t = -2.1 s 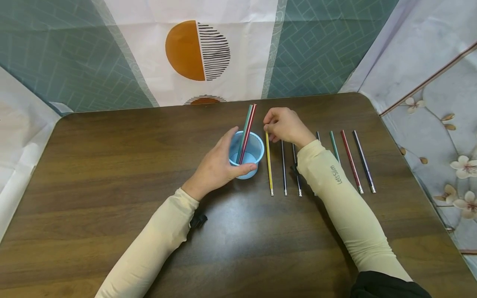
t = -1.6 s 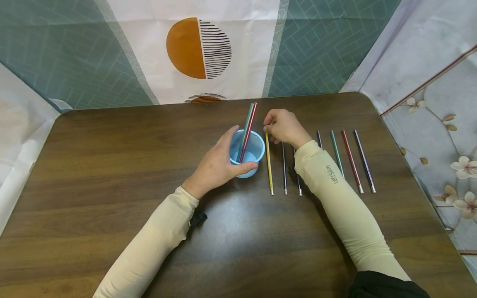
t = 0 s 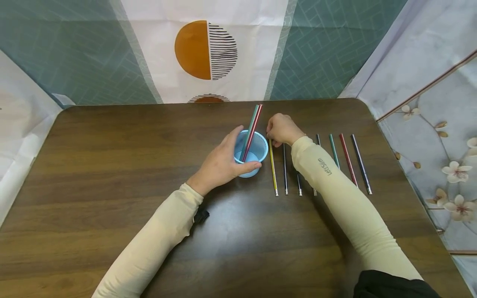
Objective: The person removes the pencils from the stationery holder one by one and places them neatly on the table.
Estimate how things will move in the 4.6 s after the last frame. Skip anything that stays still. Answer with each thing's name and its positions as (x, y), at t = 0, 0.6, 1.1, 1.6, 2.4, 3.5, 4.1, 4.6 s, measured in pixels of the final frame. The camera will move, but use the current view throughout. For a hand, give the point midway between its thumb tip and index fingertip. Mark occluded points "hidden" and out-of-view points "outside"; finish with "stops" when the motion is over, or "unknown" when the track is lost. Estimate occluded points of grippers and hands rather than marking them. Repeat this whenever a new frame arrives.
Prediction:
red pencil: (252, 134) (252, 134) (252, 134) (251, 134) (272, 121) (268, 142) (262, 154) (262, 159)
light blue plastic cup: (251, 153) (252, 153) (252, 153) (251, 154) (241, 150) (230, 149) stops
left hand: (249, 144) (250, 144) (251, 144) (248, 144) (240, 142) (228, 142) unknown
right hand: (266, 135) (269, 134) (265, 115) (261, 108) (294, 90) (270, 105) (259, 121) (260, 127)

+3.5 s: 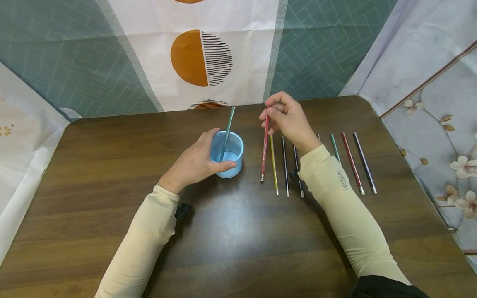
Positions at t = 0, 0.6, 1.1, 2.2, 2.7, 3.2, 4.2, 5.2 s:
red pencil: (265, 145) (261, 156) (261, 161) (262, 166) stops
right hand: (265, 107) (256, 124) (257, 130) (259, 136) (259, 136) (258, 137) (256, 141) (237, 122)

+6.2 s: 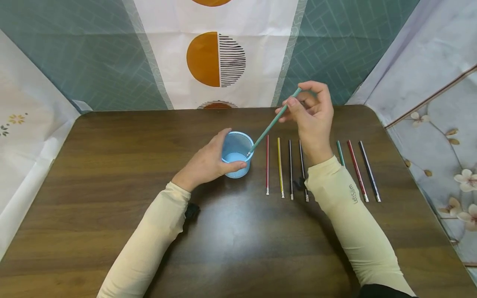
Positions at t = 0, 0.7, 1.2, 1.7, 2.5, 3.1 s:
green pencil: (274, 123) (317, 122) (348, 128) (392, 131) (396, 147) (387, 171)
right hand: (292, 93) (342, 85) (376, 91) (412, 100) (399, 117) (374, 144)

